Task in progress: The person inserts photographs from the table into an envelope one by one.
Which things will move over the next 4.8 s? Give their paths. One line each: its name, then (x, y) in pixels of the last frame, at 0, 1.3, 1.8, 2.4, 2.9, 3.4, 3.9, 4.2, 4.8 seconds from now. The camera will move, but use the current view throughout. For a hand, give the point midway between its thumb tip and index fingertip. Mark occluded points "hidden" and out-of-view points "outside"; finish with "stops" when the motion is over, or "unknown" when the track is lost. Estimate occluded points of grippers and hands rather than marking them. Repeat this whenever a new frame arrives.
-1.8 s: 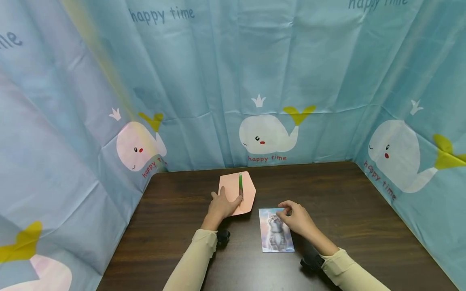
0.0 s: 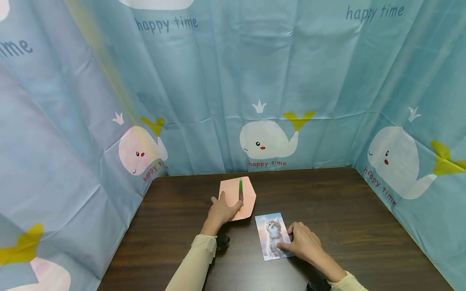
kitten photograph: (274, 236) (275, 220) (275, 194) (261, 188) (254, 189) (250, 189) (247, 190) stops
right hand: (280, 243) (282, 219) (282, 195) (267, 188) (260, 187) (254, 188) (251, 189) (250, 191) (244, 193)

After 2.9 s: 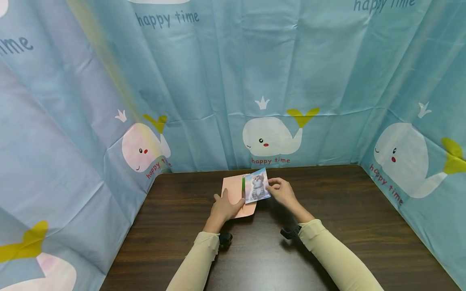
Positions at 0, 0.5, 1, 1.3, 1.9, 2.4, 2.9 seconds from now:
kitten photograph: (257, 187) (252, 187) (250, 187) (249, 188) (247, 189) stops
right hand: (263, 185) (257, 186) (254, 187) (253, 188) (247, 191) (243, 191) (240, 191)

